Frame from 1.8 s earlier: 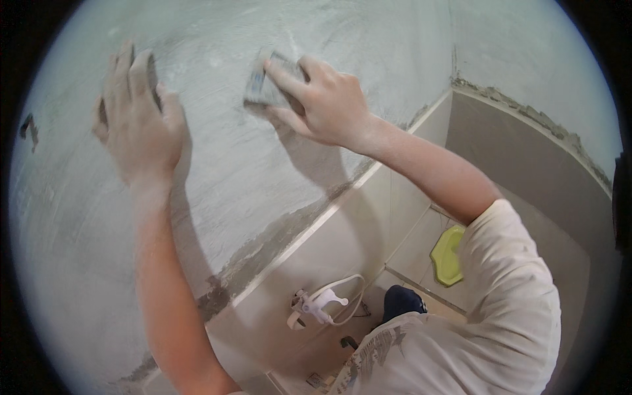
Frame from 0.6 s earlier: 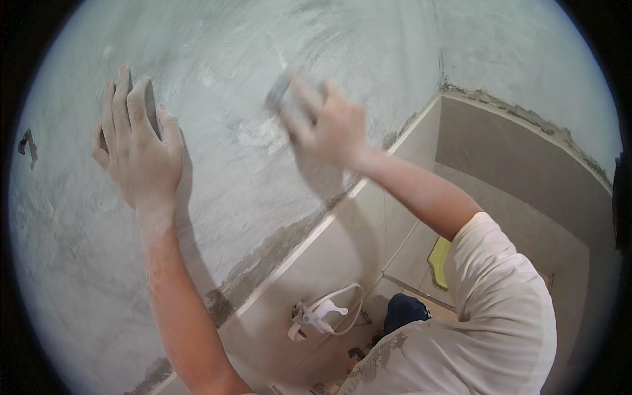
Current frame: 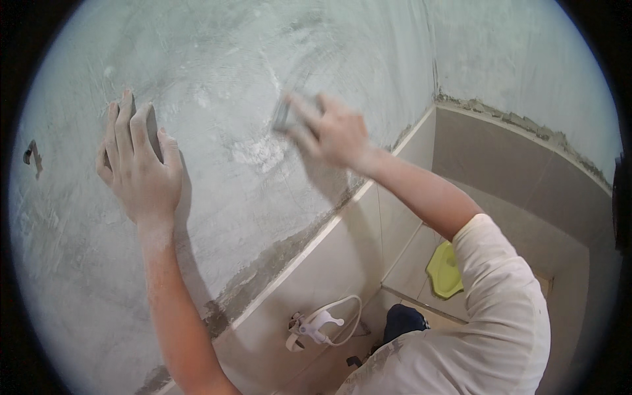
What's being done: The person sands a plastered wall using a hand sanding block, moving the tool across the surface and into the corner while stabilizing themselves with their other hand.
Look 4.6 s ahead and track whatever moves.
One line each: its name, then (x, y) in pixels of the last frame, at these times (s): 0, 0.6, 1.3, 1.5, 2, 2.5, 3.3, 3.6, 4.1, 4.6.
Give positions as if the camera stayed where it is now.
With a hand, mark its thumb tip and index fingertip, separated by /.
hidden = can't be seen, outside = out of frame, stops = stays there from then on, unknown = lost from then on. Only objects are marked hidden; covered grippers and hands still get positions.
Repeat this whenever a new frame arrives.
grey-blue sanding block: (294, 113) (334, 48) (280, 128) (286, 76) (269, 101) (253, 120) (306, 53) (267, 143) (268, 101) (279, 98)
left hand: (154, 137)/(148, 103) (166, 131)/(160, 101) (159, 136)/(153, 108) (158, 141)/(151, 113) (160, 145)/(153, 120) (161, 148)/(155, 126) (166, 144)/(161, 122) (166, 147)/(161, 131) (154, 153)/(149, 138) (162, 150)/(157, 134)
right hand: (290, 130)/(289, 96) (331, 58)/(342, 42) (280, 150)/(269, 113) (280, 93)/(291, 59) (268, 120)/(277, 86) (258, 142)/(261, 103) (298, 69)/(311, 39) (269, 168)/(253, 134) (268, 117)/(269, 86) (274, 112)/(269, 80)

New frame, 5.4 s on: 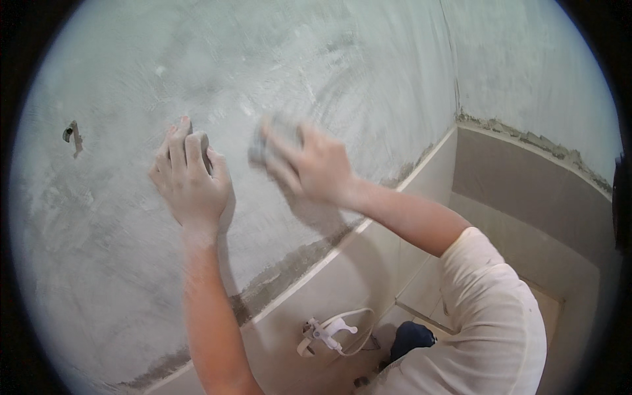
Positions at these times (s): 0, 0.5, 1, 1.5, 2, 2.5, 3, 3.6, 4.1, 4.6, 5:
grey-blue sanding block: (272, 141) (280, 137) (293, 109) (302, 116) (311, 101) (295, 107) (279, 103) (300, 99) (307, 101) (294, 93) (244, 115)
left hand: (205, 154)/(203, 138) (205, 158)/(201, 142) (201, 165)/(197, 147) (205, 164)/(196, 143) (205, 167)/(198, 147) (209, 166)/(201, 147) (215, 166)/(207, 149) (213, 165)/(207, 147) (213, 163)/(207, 147) (214, 164)/(208, 150) (218, 172)/(207, 156)
right hand: (270, 161)/(260, 125) (275, 162)/(267, 121) (295, 125)/(297, 93) (302, 136)/(300, 99) (306, 123)/(307, 92) (295, 125)/(295, 93) (287, 103)/(291, 72) (301, 110)/(301, 78) (307, 119)/(304, 95) (290, 116)/(286, 84) (239, 137)/(239, 108)

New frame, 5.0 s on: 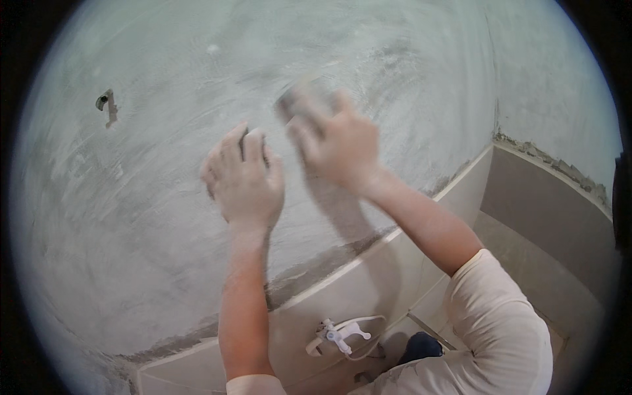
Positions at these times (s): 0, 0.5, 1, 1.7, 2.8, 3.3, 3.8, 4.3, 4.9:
grey-blue sanding block: (301, 103) (316, 96) (322, 94) (385, 56) (380, 77) (366, 260) (404, 244) (414, 208) (360, 185)
left hand: (267, 158)/(258, 139) (239, 125)/(222, 83) (200, 120)/(192, 78) (183, 151)/(159, 114) (213, 202)/(180, 179) (356, 273)/(354, 267) (403, 255)/(393, 249) (416, 227)/(401, 203) (377, 196)/(367, 174)
right hand: (294, 124)/(296, 94) (312, 114)/(317, 88) (316, 110)/(313, 75) (370, 63)/(379, 49) (385, 90)/(376, 72) (375, 276)/(364, 251) (414, 250)/(409, 222) (433, 241)/(417, 216) (445, 240)/(436, 231)

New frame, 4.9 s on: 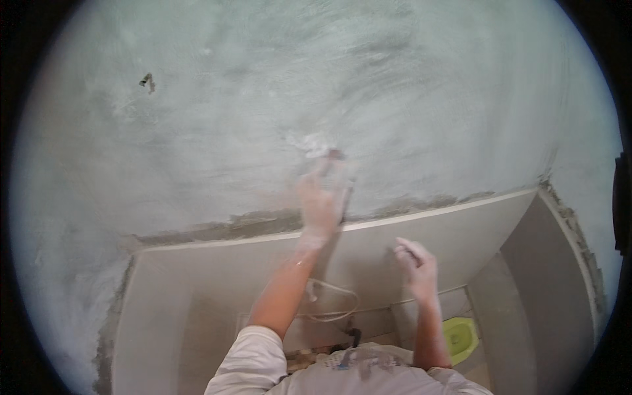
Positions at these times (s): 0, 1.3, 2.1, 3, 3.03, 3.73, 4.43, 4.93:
grey-blue sanding block: (334, 168) (455, 78) (474, 148) (516, 205) (519, 204) (497, 204) (506, 199) (495, 200)
left hand: (349, 183)/(342, 161) (433, 85)/(463, 80) (463, 159)/(484, 149) (508, 214)/(519, 206) (512, 216)/(523, 206) (504, 212)/(498, 193) (511, 201)/(506, 186) (483, 193)/(480, 179)
right hand: (400, 253)/(398, 240) (513, 267)/(509, 262) (513, 259)/(509, 257) (523, 227)/(522, 224) (525, 225)/(526, 221) (505, 213)/(498, 216) (499, 217)/(516, 195) (485, 207)/(499, 189)

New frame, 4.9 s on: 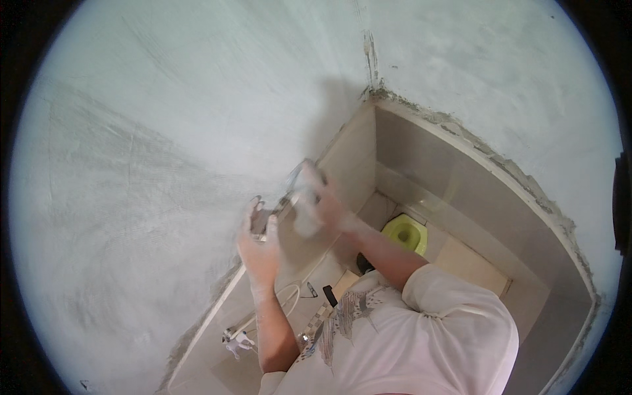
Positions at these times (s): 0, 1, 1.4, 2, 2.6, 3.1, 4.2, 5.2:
grey-blue sanding block: (306, 182) (315, 178) (325, 162) (304, 175) (337, 118) (339, 116) (314, 164) (329, 139)
left hand: (272, 218)/(260, 199) (285, 234)/(290, 212) (281, 229)/(289, 208) (231, 203)/(246, 167) (234, 201)/(242, 171) (232, 196)/(240, 170) (230, 196)/(234, 181) (269, 112)/(280, 85)
right hand: (299, 200)/(302, 165) (310, 182)/(322, 155) (313, 165)/(333, 143) (293, 185)/(307, 158) (320, 126)/(334, 111) (324, 124)/(344, 104) (312, 159)/(335, 137) (321, 138)/(345, 121)

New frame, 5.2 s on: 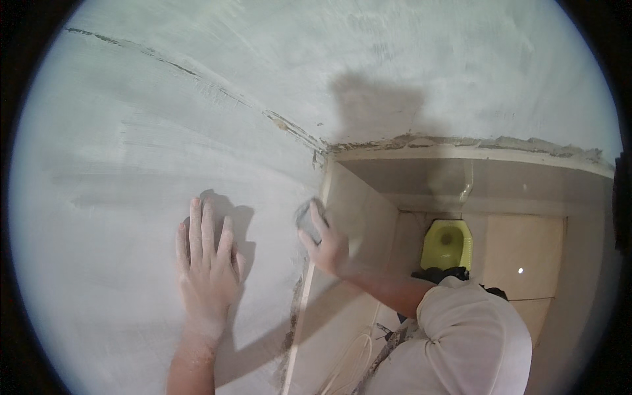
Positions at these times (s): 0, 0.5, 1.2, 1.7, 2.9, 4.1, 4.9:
grey-blue sanding block: (310, 220) (305, 204) (283, 202) (292, 201) (300, 156) (322, 179) (279, 172)
left hand: (229, 249)/(223, 221) (236, 238)/(233, 209) (239, 225)/(231, 190) (236, 218)/(236, 194) (238, 228)/(236, 204) (240, 228)/(236, 208) (242, 228)/(237, 209)
right hand: (302, 224)/(316, 194) (294, 214)/(308, 183) (280, 210)/(291, 176) (292, 205)/(300, 174) (292, 167)/(306, 141) (310, 186)/(323, 161) (278, 187)/(290, 150)

